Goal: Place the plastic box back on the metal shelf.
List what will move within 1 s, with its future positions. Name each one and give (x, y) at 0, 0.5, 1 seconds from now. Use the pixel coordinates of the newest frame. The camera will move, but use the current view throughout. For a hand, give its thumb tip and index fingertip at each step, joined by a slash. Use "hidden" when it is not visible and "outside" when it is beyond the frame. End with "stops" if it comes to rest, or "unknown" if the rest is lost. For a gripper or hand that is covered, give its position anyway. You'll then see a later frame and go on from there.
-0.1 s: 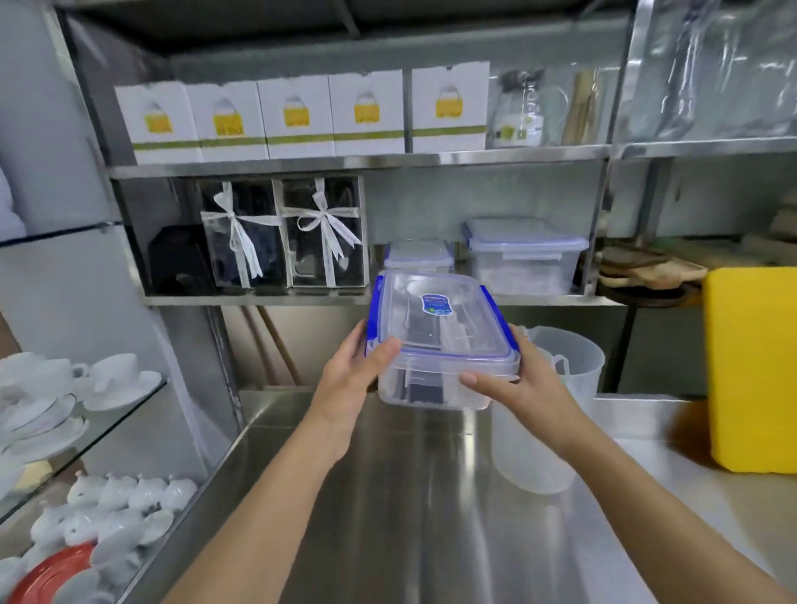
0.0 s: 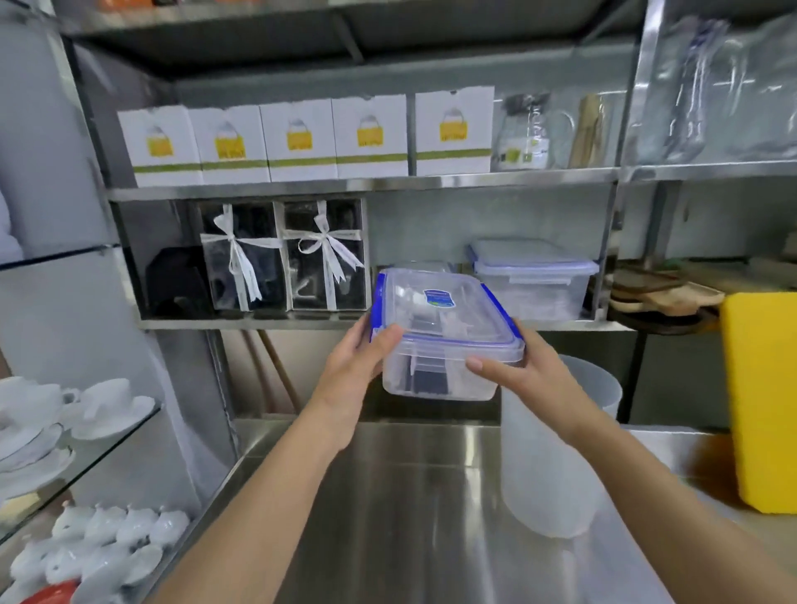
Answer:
clear plastic box with blue clips: (443, 333) (422, 267) (420, 258)
left hand: (412, 331)/(405, 311) (394, 251)/(400, 258) (391, 237)/(390, 256)
right hand: (465, 357)/(477, 313) (430, 262)/(443, 254) (427, 250)/(459, 245)

